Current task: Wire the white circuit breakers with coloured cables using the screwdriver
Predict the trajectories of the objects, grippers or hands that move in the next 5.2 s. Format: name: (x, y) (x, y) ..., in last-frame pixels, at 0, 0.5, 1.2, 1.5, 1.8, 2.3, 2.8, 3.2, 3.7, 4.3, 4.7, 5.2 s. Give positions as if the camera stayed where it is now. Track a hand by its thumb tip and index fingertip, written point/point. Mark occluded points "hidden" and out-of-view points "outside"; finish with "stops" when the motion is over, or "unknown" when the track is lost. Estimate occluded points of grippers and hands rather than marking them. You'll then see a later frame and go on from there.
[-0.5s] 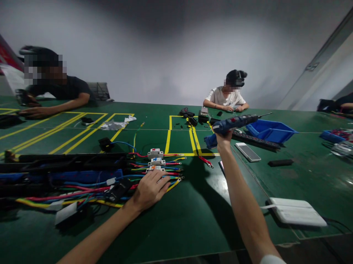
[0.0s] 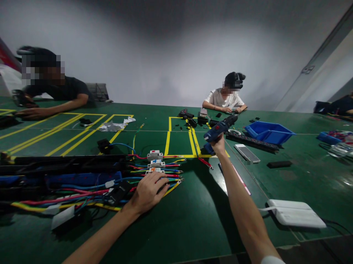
blue cordless power screwdriver: (219, 132) (213, 134) stops
short red cable: (205, 162) (205, 162) (205, 162) (205, 162) (201, 160) (201, 160) (200, 159) (200, 156) (199, 160) (175, 177) (173, 179) (172, 180)
left hand: (167, 185)/(170, 181) (166, 186)/(169, 183) (166, 185)/(167, 181) (167, 184)/(168, 180) (165, 185)/(168, 179) (165, 185)/(168, 178) (162, 185)/(166, 174) (161, 186)/(164, 181) stops

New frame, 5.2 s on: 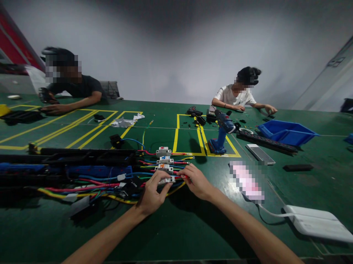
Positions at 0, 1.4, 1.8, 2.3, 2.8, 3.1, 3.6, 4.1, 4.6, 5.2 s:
left hand: (169, 182)/(170, 178) (170, 181)/(170, 177) (170, 181)/(171, 177) (170, 181)/(171, 177) (169, 181)/(170, 177) (170, 181)/(170, 177) (170, 182)/(171, 179) (171, 183)/(172, 179) (172, 184)/(174, 181) (176, 183)/(179, 178)
right hand: (183, 176)/(178, 175) (182, 181)/(178, 173) (187, 181)/(183, 170) (185, 177)/(181, 178) (184, 179)/(180, 179) (183, 179)/(179, 179) (180, 180)/(178, 182) (186, 180)/(185, 175) (186, 183)/(187, 180) (190, 179)/(191, 177)

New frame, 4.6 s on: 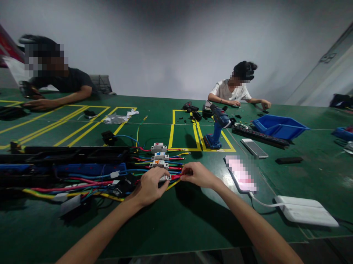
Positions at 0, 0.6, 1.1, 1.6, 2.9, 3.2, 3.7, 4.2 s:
blue cordless power screwdriver: (218, 127) (218, 127) (218, 127) (218, 127) (217, 126) (216, 127) (215, 135) (213, 148)
left hand: (167, 180)/(169, 176) (172, 179)/(174, 173) (172, 179)/(173, 172) (173, 179)/(174, 170) (171, 177)/(175, 167) (172, 177)/(173, 160) (172, 180)/(176, 171) (172, 179)/(176, 171)
right hand: (181, 178)/(182, 175) (186, 174)/(186, 172) (185, 176)/(186, 173) (186, 178)/(186, 174) (213, 127)/(222, 123) (211, 124)/(213, 127) (209, 134)/(210, 139) (204, 153)/(204, 145)

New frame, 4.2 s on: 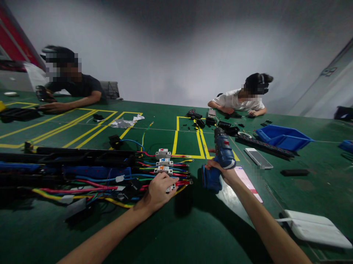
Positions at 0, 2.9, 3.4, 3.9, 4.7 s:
blue cordless power screwdriver: (220, 158) hidden hidden (191, 245) (192, 246)
left hand: (176, 186)/(180, 179) (174, 184)/(174, 184) stops

